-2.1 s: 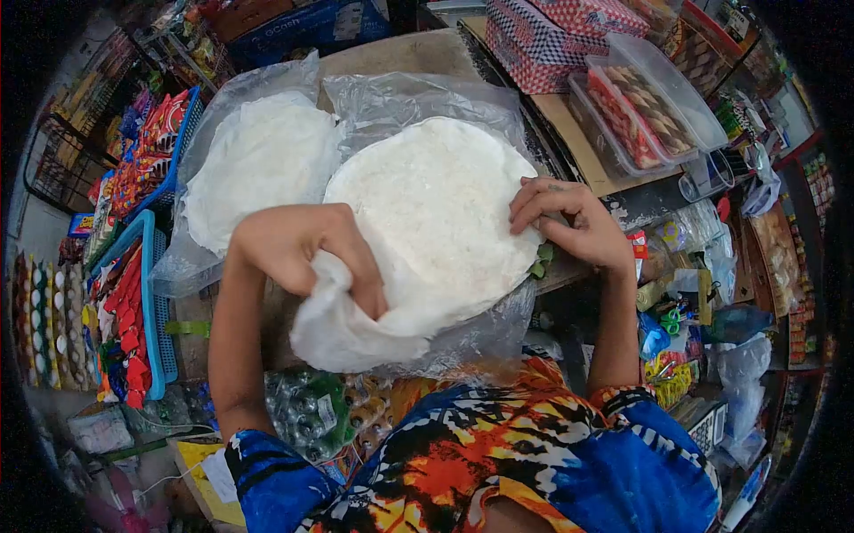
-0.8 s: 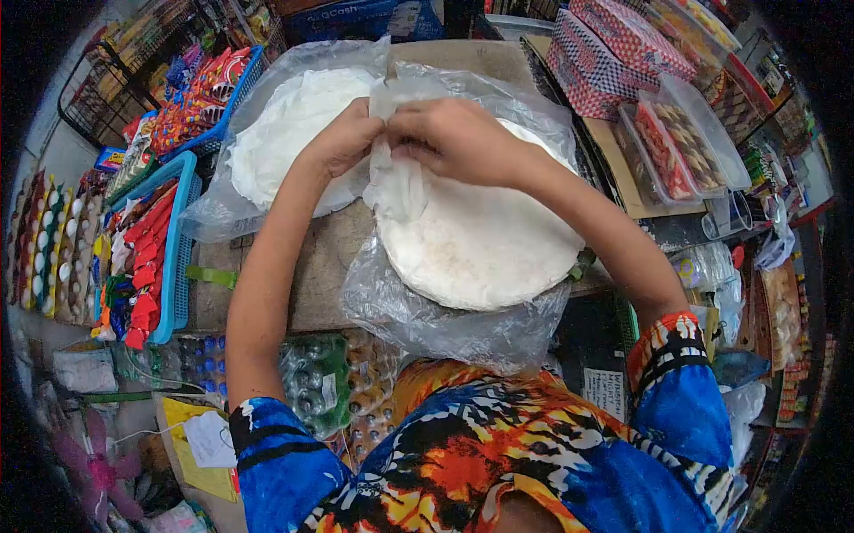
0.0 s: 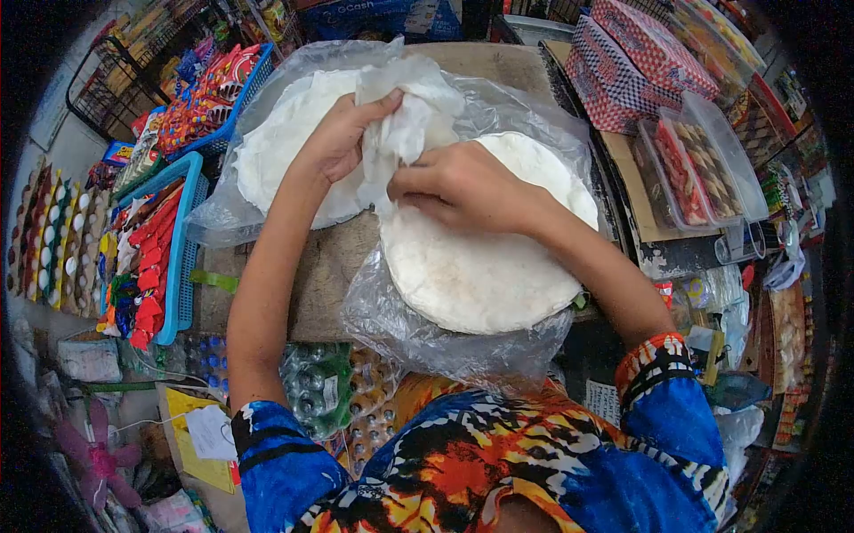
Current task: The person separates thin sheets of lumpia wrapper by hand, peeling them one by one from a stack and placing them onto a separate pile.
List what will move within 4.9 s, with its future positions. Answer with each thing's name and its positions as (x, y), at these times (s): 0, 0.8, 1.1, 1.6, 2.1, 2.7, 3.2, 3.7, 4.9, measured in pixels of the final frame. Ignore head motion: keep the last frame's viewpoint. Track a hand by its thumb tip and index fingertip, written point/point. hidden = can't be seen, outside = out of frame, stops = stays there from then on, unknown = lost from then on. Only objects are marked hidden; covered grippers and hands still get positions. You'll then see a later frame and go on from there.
thin white lumpia wrapper: (407, 123) (321, 68) (273, 103) (284, 126) (326, 148) stops
left hand: (403, 95)/(410, 98) (245, 53)/(288, 27) (235, 43)/(274, 27) (215, 49)/(272, 38) (268, 92)/(253, 80) (515, 236)/(525, 225) (555, 285)/(578, 267) (563, 285)/(580, 267) (570, 260)/(570, 250)
right hand: (415, 211)/(406, 203) (316, 157)/(310, 154) (257, 155)/(248, 123) (271, 69)/(284, 41) (379, 87)/(381, 62) (596, 255)/(591, 241) (594, 287)/(593, 272) (597, 283)/(594, 273) (579, 299)/(577, 284)

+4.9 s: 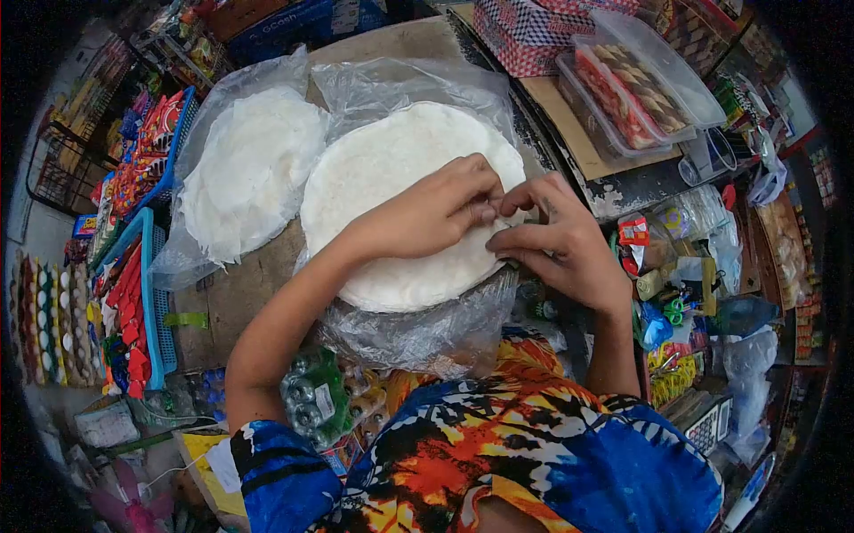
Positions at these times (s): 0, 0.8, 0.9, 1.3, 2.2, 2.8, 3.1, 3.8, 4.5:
round stack of lumpia wrappers: (404, 189) (409, 204) (407, 206) (405, 208) (397, 183) (402, 152) (390, 151) outside (408, 188)
left hand: (492, 218)/(492, 207) (466, 312)/(475, 260) (467, 309)/(474, 262) (451, 311)/(450, 270) (441, 313)/(440, 260) (425, 277)/(416, 250) (396, 233)/(375, 202) (396, 242)/(368, 209) (254, 234)/(307, 186)
right hand: (512, 257)/(502, 241) (474, 207)/(471, 197) (472, 208)/(467, 197) (466, 251)/(444, 245) (417, 235)/(403, 226) (409, 131)/(420, 119) (384, 167)/(371, 138) outside (385, 107)/(386, 76)

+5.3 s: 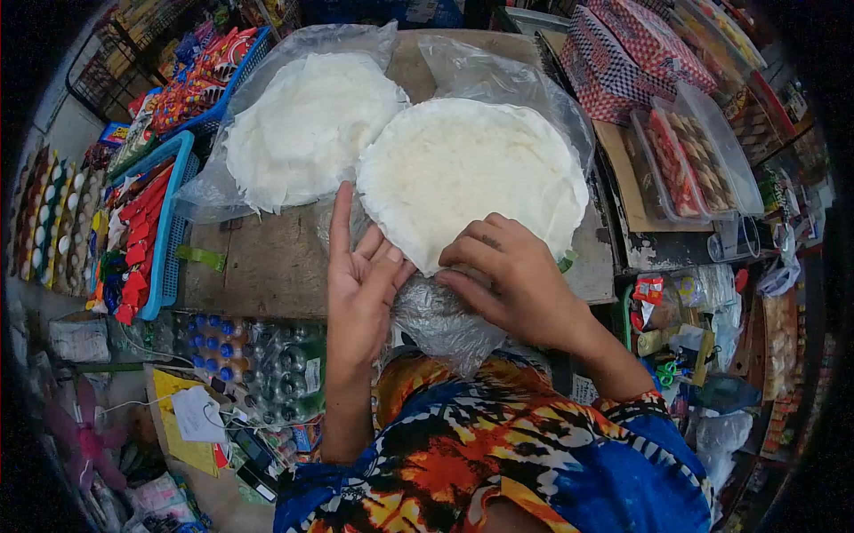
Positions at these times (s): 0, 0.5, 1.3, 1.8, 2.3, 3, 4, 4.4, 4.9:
thin white lumpia wrapper: (472, 183) (466, 183) (462, 182) (460, 185) (458, 191) (450, 195) (452, 183) (459, 204) (453, 206)
left hand: (398, 245)/(349, 186) (398, 249)/(365, 206) (399, 246)/(375, 208) (428, 273)/(375, 208) (422, 277)/(375, 217) (399, 274)/(368, 226) (423, 267)/(422, 262) (406, 276)/(407, 287) (391, 241)/(363, 193)
right hand: (449, 284)/(454, 265) (457, 262)/(455, 252) (446, 275)/(455, 263) (445, 266)/(446, 257) (449, 260)/(460, 242) (456, 259)/(466, 246) (429, 249)/(433, 221) (475, 180)/(474, 172) (446, 269)/(442, 250)

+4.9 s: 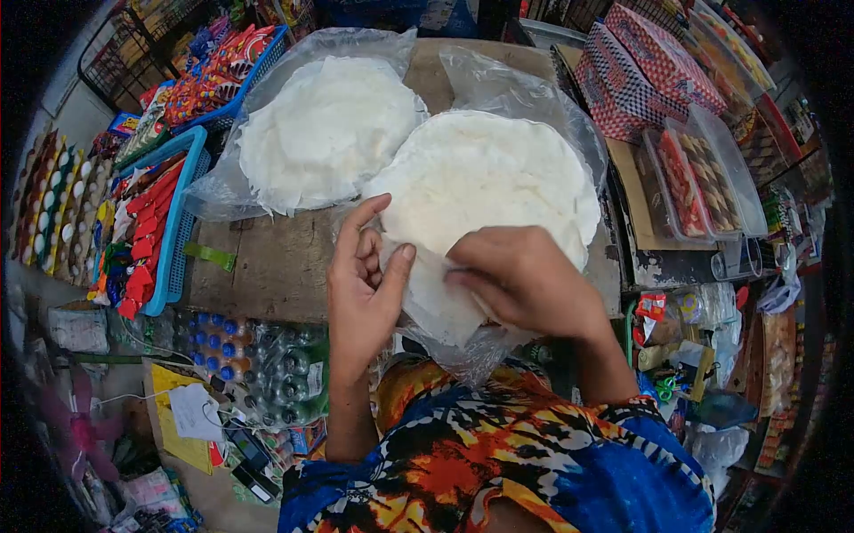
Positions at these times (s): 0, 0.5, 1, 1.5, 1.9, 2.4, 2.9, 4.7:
thin white lumpia wrapper: (474, 220) (477, 238) (468, 236) (461, 236) (461, 237) (467, 232) (466, 238) (468, 246)
left hand: (410, 251)/(383, 202) (410, 269)/(383, 219) (439, 268)/(431, 267) (442, 268)/(433, 258) (438, 261)/(428, 265) (417, 246)/(404, 269) (428, 240)/(410, 266) (430, 235)/(412, 261)
right hand: (464, 281)/(461, 263) (518, 225)/(519, 220) (484, 260)/(489, 241) (459, 265)/(463, 244) (473, 246)/(476, 236) (472, 252)/(474, 241) (474, 257)/(470, 241) (465, 248)/(468, 235)

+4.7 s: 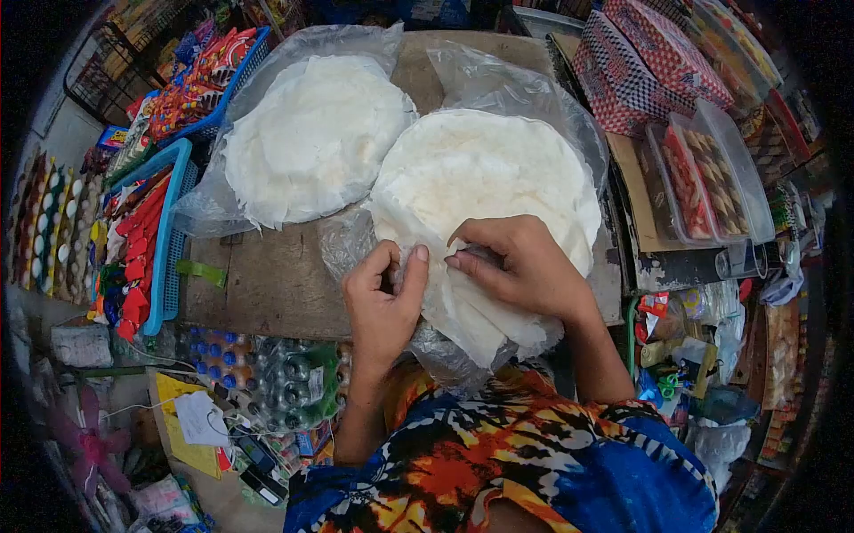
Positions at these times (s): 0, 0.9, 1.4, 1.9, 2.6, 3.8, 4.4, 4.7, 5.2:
thin white lumpia wrapper: (460, 260) (460, 272) stops

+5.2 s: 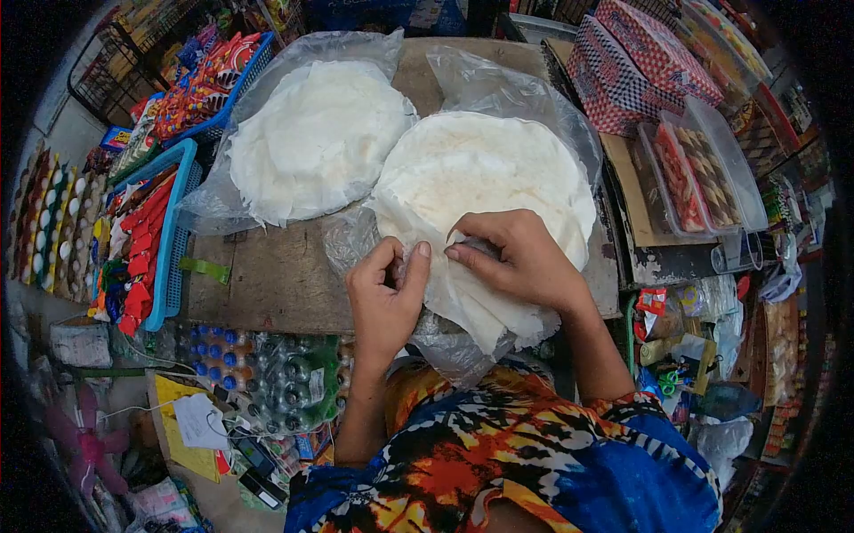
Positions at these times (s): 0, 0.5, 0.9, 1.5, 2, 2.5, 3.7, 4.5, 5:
thin white lumpia wrapper: (460, 269) (461, 269) (460, 269) (460, 270) (460, 271) (461, 271) (474, 275) (468, 282) (445, 248)
left hand: (422, 245)/(406, 272) (421, 246)/(404, 273) (422, 246)/(406, 271) (421, 247)/(406, 272) (422, 248)/(406, 273) (422, 247)/(410, 268) (415, 260)/(397, 276) (406, 232)/(393, 227) (392, 215)/(375, 180)
right hand: (455, 255)/(458, 240) (455, 255)/(459, 242) (455, 255)/(459, 241) (455, 254)/(459, 238) (454, 254)/(459, 240) (454, 257)/(457, 242) (472, 237)/(473, 226) (426, 232)/(450, 222) (436, 252)/(448, 241)

